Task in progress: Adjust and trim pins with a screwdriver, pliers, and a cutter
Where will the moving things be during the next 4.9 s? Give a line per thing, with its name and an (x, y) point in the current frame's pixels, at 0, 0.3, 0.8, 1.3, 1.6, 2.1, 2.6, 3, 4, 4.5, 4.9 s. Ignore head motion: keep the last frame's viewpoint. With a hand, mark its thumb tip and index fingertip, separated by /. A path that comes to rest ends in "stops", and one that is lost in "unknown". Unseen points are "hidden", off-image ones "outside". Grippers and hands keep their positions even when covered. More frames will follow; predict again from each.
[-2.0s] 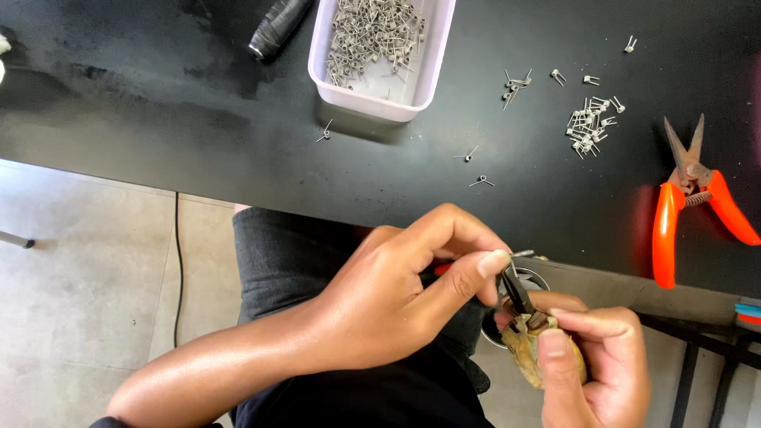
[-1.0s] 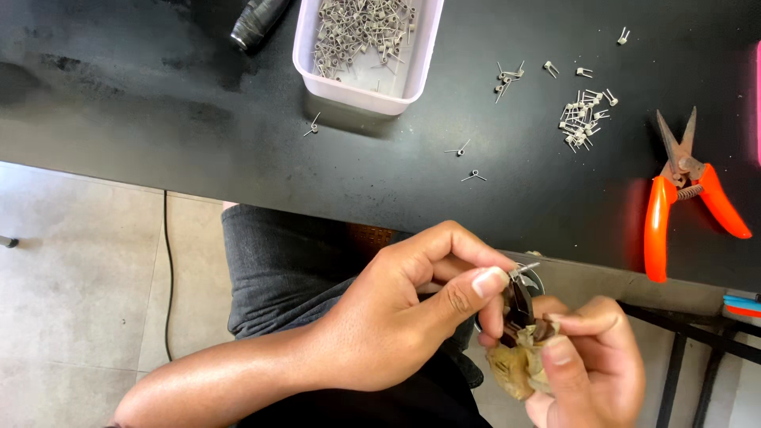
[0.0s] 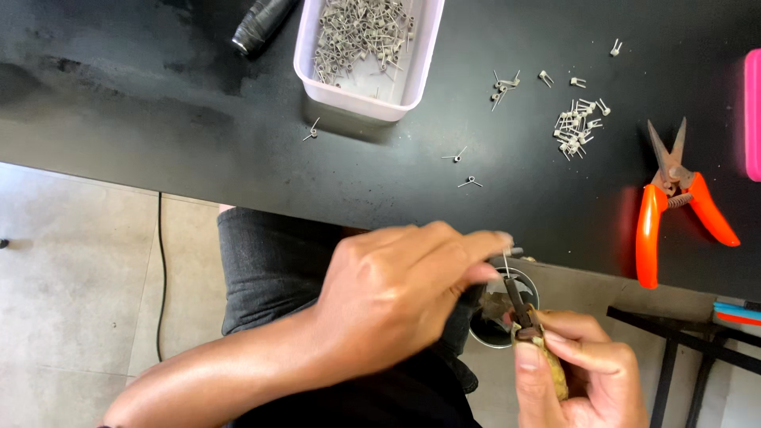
pliers with yellowish wrapped handles: (530, 336) (530, 338) (528, 342) (534, 342) (532, 350) (529, 345) (522, 332) (526, 344) (523, 337) (534, 356) (535, 365)
red and black screwdriver: (461, 267) (458, 267) (448, 275) (438, 302) (450, 298) (451, 299) (450, 298) (453, 295) (448, 290) (445, 284) (462, 294)
small coiled wire pin: (507, 253) (508, 254) (495, 257) (511, 287) (509, 291) (506, 287) (496, 274) (509, 285) (497, 276) (511, 291) (515, 297)
left hand: (494, 263)/(504, 242) (495, 265)/(498, 238) (477, 258)/(490, 251) (486, 298)/(496, 240) (505, 325)/(505, 272) (496, 314)/(488, 281) (473, 269)/(503, 282) (505, 322)/(506, 271) (478, 264)/(508, 284) (501, 286)/(501, 288) (480, 279)/(493, 296)
right hand: (529, 346)/(550, 349) (528, 350)/(547, 354) (528, 356)/(544, 355) (534, 357)/(558, 353) (537, 370)/(559, 364) (529, 359)/(551, 357) (522, 344)/(546, 345) (527, 364)/(550, 357) (521, 349)/(546, 349) (537, 370)/(558, 370) (548, 382)/(560, 377)

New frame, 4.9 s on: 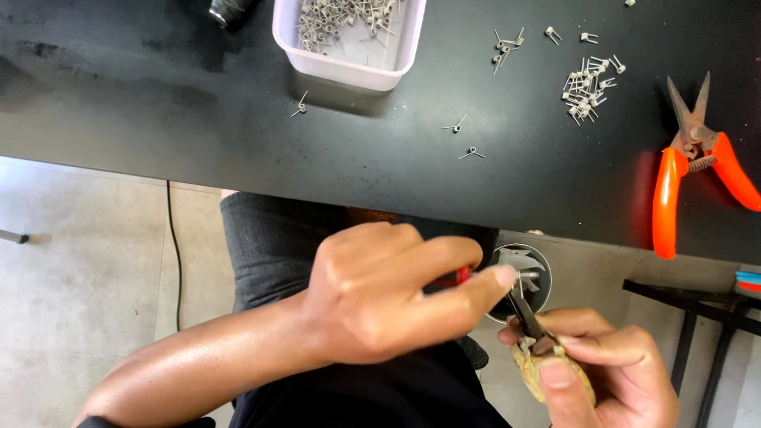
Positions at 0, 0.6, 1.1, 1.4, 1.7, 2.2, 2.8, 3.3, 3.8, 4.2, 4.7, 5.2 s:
pliers with yellowish wrapped handles: (542, 346) (547, 359) (492, 345) (492, 344) (524, 355) (552, 330) (527, 349) (526, 347) (538, 350) (534, 354) (580, 385) (507, 374)
red and black screwdriver: (461, 276) (472, 345) (483, 350) (478, 340) (465, 331) (452, 350) (429, 287) (446, 273) (442, 284) (440, 290) (413, 350) (451, 338)
small coiled wire pin: (520, 277) (522, 377) (466, 339) (466, 333) (474, 353) (496, 387) (511, 299) (515, 285) (526, 289) (521, 297) (514, 349) (508, 391)
left hand: (480, 259)/(494, 276) (511, 373)/(509, 355) (496, 359)/(487, 346) (490, 334)/(491, 343) (477, 343)/(483, 351) (494, 365)/(492, 363) (489, 299)/(478, 310) (492, 278)/(482, 282) (500, 281)/(492, 291) (498, 289)/(487, 295) (450, 424)/(482, 379) outside/(468, 368)
right hand: (556, 363)/(569, 357) (568, 381)/(580, 358) (500, 365)/(484, 309) (500, 352)/(482, 316) (538, 369)/(527, 327) (568, 350)/(568, 339) (549, 387)/(555, 369) (532, 370)/(555, 358) (539, 366)/(559, 361) (543, 371)/(544, 350) (628, 409)/(621, 329) (503, 391)/(529, 401)

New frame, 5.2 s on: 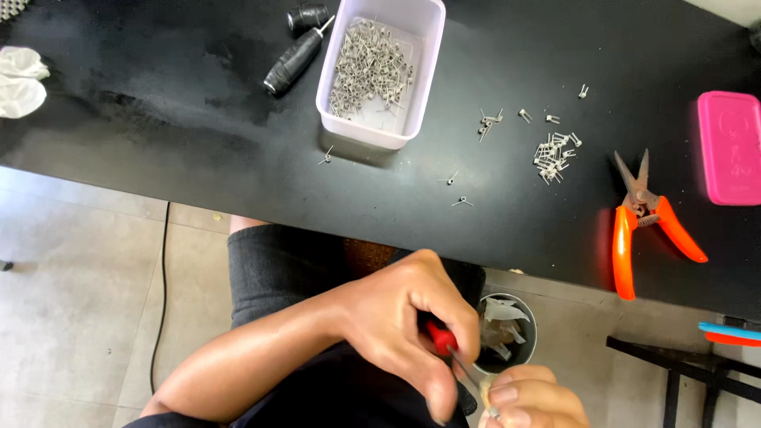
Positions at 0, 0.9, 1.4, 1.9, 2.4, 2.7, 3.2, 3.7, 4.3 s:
pliers with yellowish wrapped handles: (490, 398) (504, 426) (550, 417) (485, 368) (450, 342) stops
red and black screwdriver: (444, 341) (457, 345) (450, 342) (431, 343) (449, 301) (496, 248) (526, 225) (524, 224) (498, 224)
orange-handled cutter: (641, 206) (641, 206) (641, 206) (641, 206) (642, 203) (682, 202) (556, 282) (551, 285) (649, 280)
small coiled wire pin: (491, 411) (495, 406) (488, 383) (482, 383) (507, 323) (552, 268) (582, 230) (578, 230) (551, 238)
left hand: (451, 413)/(457, 371) (474, 378)/(498, 386) (473, 385)/(505, 369) (470, 380)/(487, 368) (501, 329)/(500, 315) (553, 265)/(554, 260) (564, 210)/(586, 222) (561, 209)/(583, 220) (551, 231)/(552, 230)
right hand: (486, 413)/(509, 419) (534, 426)/(531, 418) (495, 410)/(533, 384) (454, 328)/(463, 300) (621, 235)/(678, 206) (668, 230)/(721, 192) (559, 323)/(583, 267) (555, 326)/(576, 272) (645, 307)/(703, 269)

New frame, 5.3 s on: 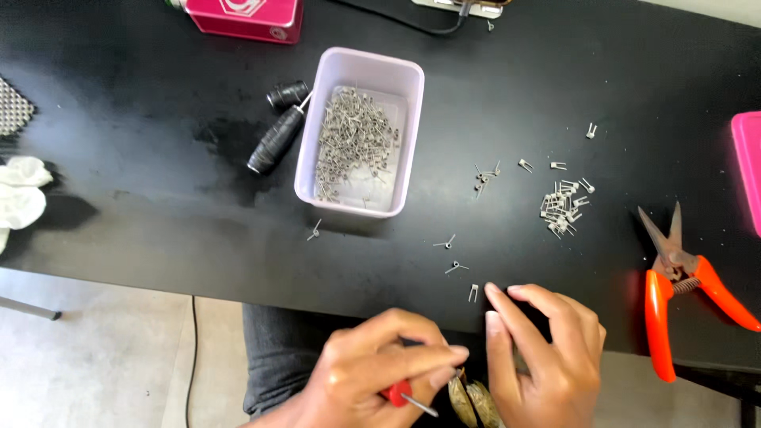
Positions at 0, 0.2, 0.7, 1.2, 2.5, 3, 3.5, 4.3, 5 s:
pliers with yellowish wrapped handles: (470, 401) (470, 401) (470, 401) (470, 401) (470, 401) (470, 401) (467, 391) (525, 412) (509, 411)
red and black screwdriver: (398, 392) (409, 397) hidden hidden (430, 421) (421, 390) (437, 376) (423, 367) (413, 352)
small coiled wire pin: (473, 291) (473, 291) (473, 291) (529, 209) (534, 203) stops
small coiled wire pin: (455, 265) (455, 265) (455, 265) (455, 265) (506, 407) (485, 397) (483, 368) (487, 350) (466, 335)
left hand: (448, 363)/(463, 352) (456, 378)/(469, 367) (462, 371)/(467, 370) (456, 371)/(463, 372) (452, 427)/(459, 418) (474, 400)/(470, 380) (468, 356)/(474, 381) (465, 360)/(474, 360) (440, 352)/(449, 324)
right hand: (499, 311)/(491, 288) (491, 305)/(481, 283) (491, 322)/(477, 310) (538, 258)/(535, 238) (515, 417)/(498, 399) (525, 407)/(518, 343) (454, 402)/(463, 368) outside outside/(528, 427)

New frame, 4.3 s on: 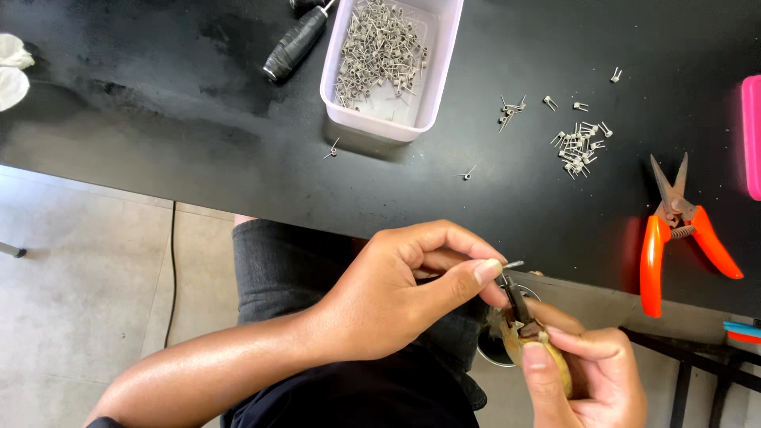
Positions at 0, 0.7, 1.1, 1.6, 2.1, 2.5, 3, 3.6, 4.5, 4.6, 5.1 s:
pliers with yellowish wrapped handles: (529, 331) (513, 330) (519, 342) (511, 330) (509, 333) (510, 333) (519, 342) (521, 350) (520, 348) (522, 351) (524, 354)
red and black screwdriver: (446, 277) (437, 262) (439, 290) (444, 288) (445, 287) (444, 283) (448, 270) (448, 278) (439, 300) (450, 319) (448, 290)
small coiled wire pin: (502, 271) (482, 257) (487, 280) (485, 273) (484, 278) (488, 276) (491, 263) (497, 270) (489, 290) (492, 300) (491, 293)
left hand: (492, 267)/(496, 272) (464, 263)/(476, 236) (473, 275)/(482, 282) (464, 269)/(483, 273) (468, 269)/(484, 276) (470, 271)/(486, 273) (482, 264)/(484, 252) (487, 272)/(484, 253) (454, 275)/(486, 292) (470, 293)/(500, 309) (485, 308)/(487, 278)
right hand: (533, 348)/(550, 350) (515, 343)/(533, 342) (528, 347)/(541, 345) (509, 340)/(525, 345) (522, 349)/(533, 349) (520, 348)/(533, 342) (516, 351)/(538, 360) (518, 362)/(545, 366) (516, 360)/(539, 355) (519, 365)/(542, 359) (523, 371)/(546, 364)

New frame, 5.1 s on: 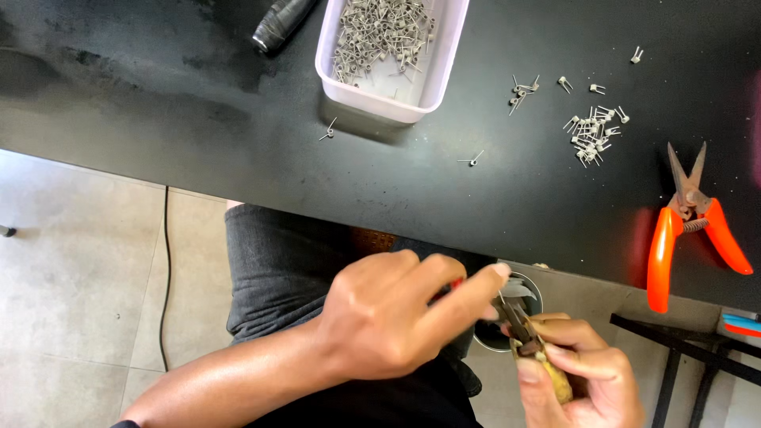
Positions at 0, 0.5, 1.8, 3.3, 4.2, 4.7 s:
pliers with yellowish wrapped handles: (530, 348) (534, 346) (522, 332) (534, 352) (556, 378) (488, 362)
red and black screwdriver: (457, 284) (467, 292) (460, 292) (452, 280) (489, 354) (528, 345)
small coiled wire pin: (499, 285) (508, 289) (495, 272) (510, 286) (531, 381) (479, 357)
left hand: (496, 304)/(499, 272) (498, 307)/(496, 279) (478, 260)/(501, 284) (501, 283)/(501, 282) (523, 383)/(510, 360) (530, 361)/(517, 357)
right hand: (530, 366)/(554, 360) (534, 362)/(557, 355) (518, 342)/(545, 348) (534, 363)/(557, 369) (571, 395)/(586, 383) (495, 382)/(486, 334)

